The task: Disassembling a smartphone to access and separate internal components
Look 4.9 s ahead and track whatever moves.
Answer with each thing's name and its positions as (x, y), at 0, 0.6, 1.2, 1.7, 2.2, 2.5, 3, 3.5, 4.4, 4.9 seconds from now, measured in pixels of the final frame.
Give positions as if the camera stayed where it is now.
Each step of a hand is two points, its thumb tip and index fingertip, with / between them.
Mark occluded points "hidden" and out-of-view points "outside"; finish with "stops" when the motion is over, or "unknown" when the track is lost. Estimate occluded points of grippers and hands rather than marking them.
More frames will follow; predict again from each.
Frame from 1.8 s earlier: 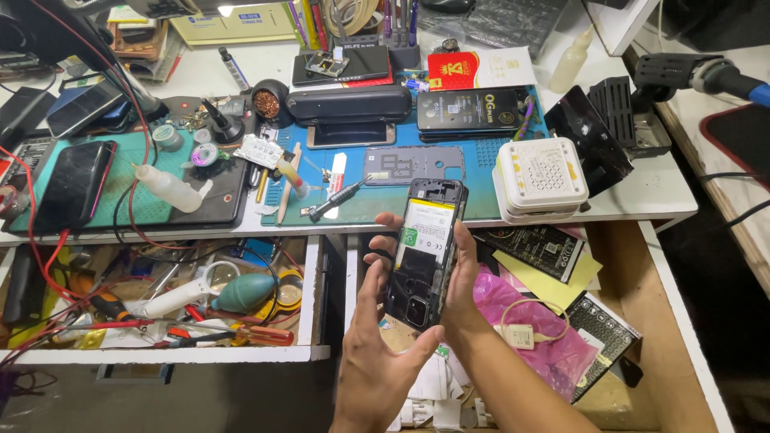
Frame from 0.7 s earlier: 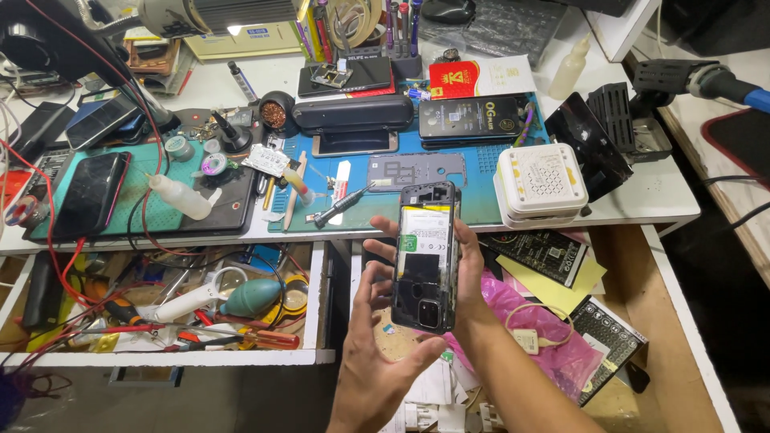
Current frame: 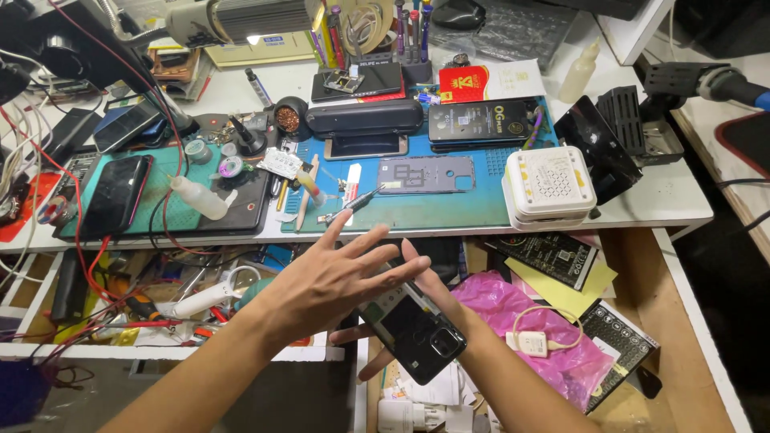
smartphone body with exposed battery: (403, 319) (423, 232) (454, 233) (455, 235) (453, 233) (454, 228) (455, 230) (451, 233) (456, 242) (438, 253)
black phone midframe: (408, 324) (427, 229) (457, 228) (458, 230) (456, 228) (457, 224) (455, 225) (450, 230) (441, 231) (410, 227)
left hand: (363, 312)/(425, 261) (408, 287)/(373, 179) (445, 295)/(442, 278) (434, 283)/(439, 286) (426, 271)/(433, 278) (437, 256)/(442, 265) (460, 255)/(444, 261) (437, 262)/(439, 269) (424, 267)/(433, 239) (401, 258)/(393, 225)
right hand: (407, 239)/(339, 271) (473, 222)/(402, 206) (495, 220)/(430, 203) (493, 220)/(436, 205) (480, 221)/(443, 206) (474, 226)/(440, 206) (474, 230)/(440, 207) (472, 228)/(437, 212) (479, 224)/(435, 208) (478, 216)/(417, 217)

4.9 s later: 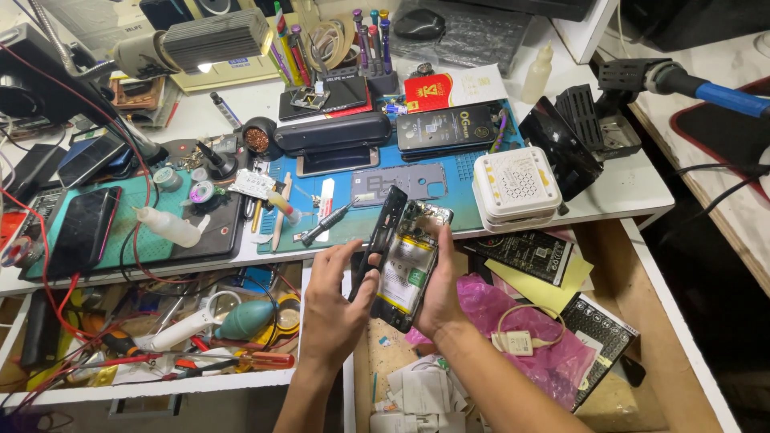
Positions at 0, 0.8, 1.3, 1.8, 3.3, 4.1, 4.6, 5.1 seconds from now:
smartphone body with exposed battery: (410, 265) (406, 265) (418, 256) (426, 287) (452, 315) (447, 310) (436, 318) (435, 320)
black phone midframe: (379, 242) (318, 272) (310, 288) (312, 288) (399, 223) stops
left hand: (372, 274)/(362, 241) (345, 310)/(343, 280) (322, 312)/(334, 290) (287, 316)/(328, 277) (393, 249)/(392, 204) (429, 283)/(436, 265) (420, 285)/(423, 292) (419, 284)/(422, 291)
right hand: (446, 225)/(387, 230) (448, 224)/(379, 219) (465, 211)/(384, 208) (466, 227)/(381, 245) (491, 250)/(398, 278) (477, 254)/(404, 279) (458, 270)/(400, 304) (457, 270)/(398, 299)

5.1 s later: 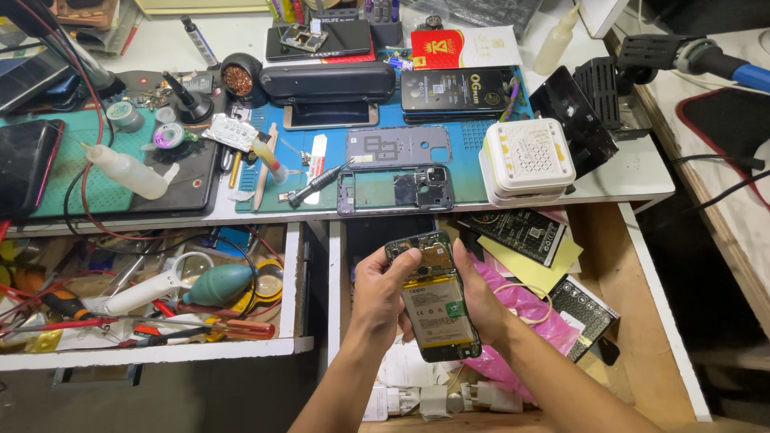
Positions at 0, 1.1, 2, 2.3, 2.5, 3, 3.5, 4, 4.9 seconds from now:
smartphone body with exposed battery: (433, 296) (486, 248) (472, 233) (462, 253) (465, 256) (466, 256) (449, 262) (448, 266) (451, 258)
black phone midframe: (395, 190) (395, 190) (395, 190) (395, 190) (395, 190) (402, 189) (429, 122) (475, 90) (461, 94)
left hand: (419, 256)/(420, 265) (442, 267)/(453, 286) (305, 230)/(315, 191) (300, 178)/(310, 171) (316, 180)/(316, 187) (378, 213)/(371, 217) (394, 157)/(394, 160) (446, 111)/(445, 116) (316, 189)/(309, 188)
right hand: (460, 245)/(394, 272) (544, 210)/(466, 194) (460, 238)/(457, 202) (448, 256)/(443, 221) (452, 259)/(448, 222) (452, 259)/(449, 221) (439, 266)/(408, 269) (434, 267)/(427, 235) (439, 261)/(434, 228)

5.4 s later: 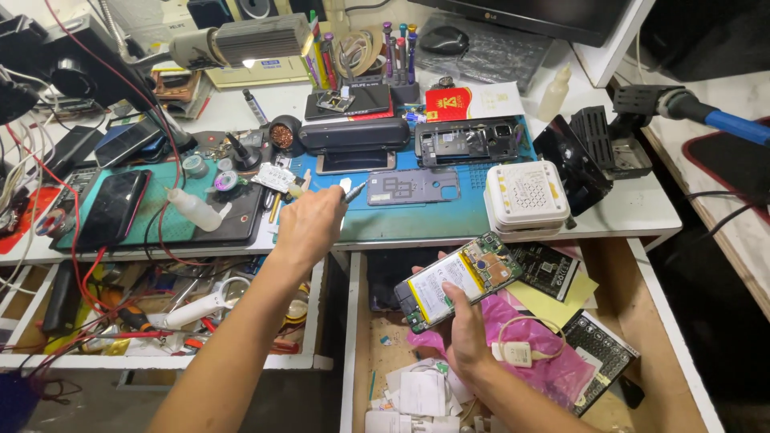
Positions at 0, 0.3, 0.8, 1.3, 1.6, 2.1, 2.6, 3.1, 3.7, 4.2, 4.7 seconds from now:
smartphone body with exposed battery: (457, 281) (453, 283) (456, 275) (475, 265) (472, 265) (475, 266) (481, 266) (486, 269) (493, 269) (488, 269) (486, 269)
black precision screwdriver: (349, 196) (354, 214) (345, 189) (398, 272) (400, 272) (404, 274) (413, 281) (424, 261) stops
left hand: (334, 204)/(330, 210) (348, 212)/(335, 222) (357, 189)/(362, 197) (408, 278)/(395, 251) (412, 278)/(401, 255) (413, 280)/(403, 258) (428, 280)/(417, 273) (443, 261)/(424, 259) (443, 267)/(424, 259) (452, 269)/(433, 259) (446, 269)/(426, 254)
right hand: (444, 283)/(443, 255) (442, 283)/(438, 256) (436, 279)/(435, 250) (455, 267)/(449, 254) (454, 271)/(462, 242) (454, 270)/(462, 242) (455, 272)/(459, 253) (464, 269)/(446, 268) (471, 268)/(470, 250) (468, 253)/(458, 260) (458, 256)/(454, 266)

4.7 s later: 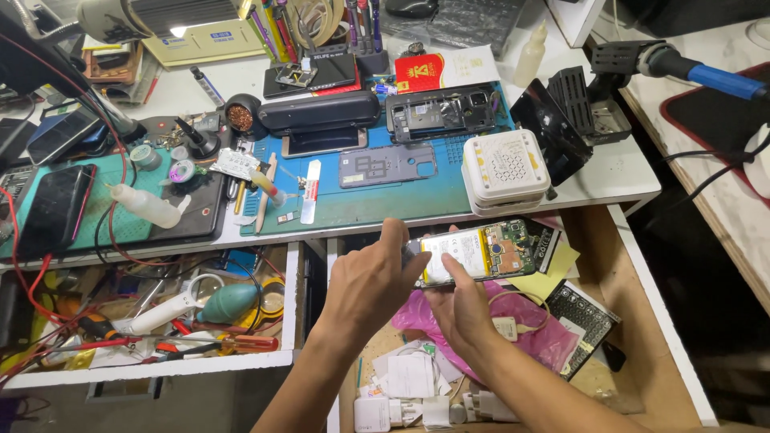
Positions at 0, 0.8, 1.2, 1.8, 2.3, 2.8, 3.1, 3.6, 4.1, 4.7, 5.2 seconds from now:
smartphone body with exposed battery: (467, 254) (469, 253) (466, 253) (467, 253) (466, 255) (453, 259) (452, 260) (452, 260) (456, 259) (464, 257) (463, 257)
black precision screwdriver: (407, 250) (392, 246) (400, 252) (405, 257) (409, 260) (358, 241) (358, 241) (358, 243) (370, 252) (391, 241) (395, 240)
left hand: (425, 258)/(402, 244) (402, 258)/(400, 241) (396, 266)/(405, 249) (402, 261)/(405, 274) (411, 272)/(411, 256) (363, 238)/(355, 234) (362, 236)/(353, 235) (362, 238)/(354, 237) (389, 246)/(377, 233) (406, 249)/(394, 232) (407, 225)/(384, 229)
right hand: (437, 243)/(434, 252) (445, 236)/(437, 239) (442, 249)/(436, 247) (442, 259)/(440, 240) (441, 259)/(437, 250) (427, 265)/(432, 231) (426, 266)/(433, 233) (428, 264)/(430, 234) (429, 266)/(435, 233) (441, 262)/(438, 245) (439, 262)/(436, 248)

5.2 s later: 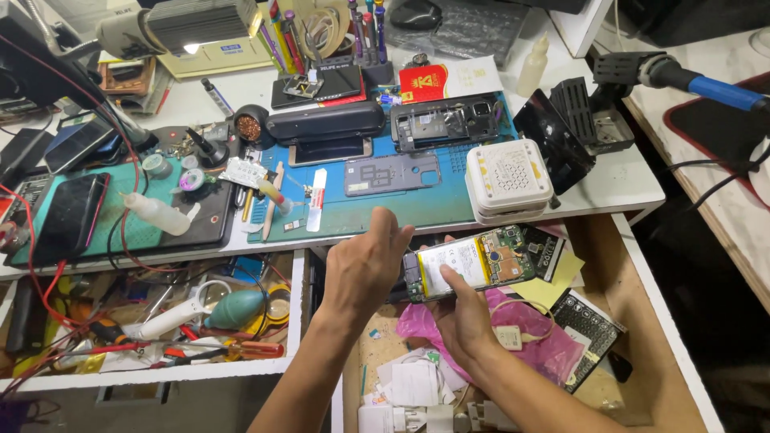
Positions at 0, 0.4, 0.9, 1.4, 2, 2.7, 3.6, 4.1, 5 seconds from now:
black precision screwdriver: (398, 247) (401, 246) (399, 245) (391, 239) (396, 235) (389, 240) (405, 254) (412, 256) (328, 168)
left hand: (410, 231)/(387, 235) (427, 245)/(394, 237) (422, 243)/(389, 235) (414, 236)/(387, 234) (406, 237)/(400, 228) (400, 246)/(401, 217) (405, 262)/(401, 246) (401, 255)/(398, 258) (333, 169)/(335, 160)

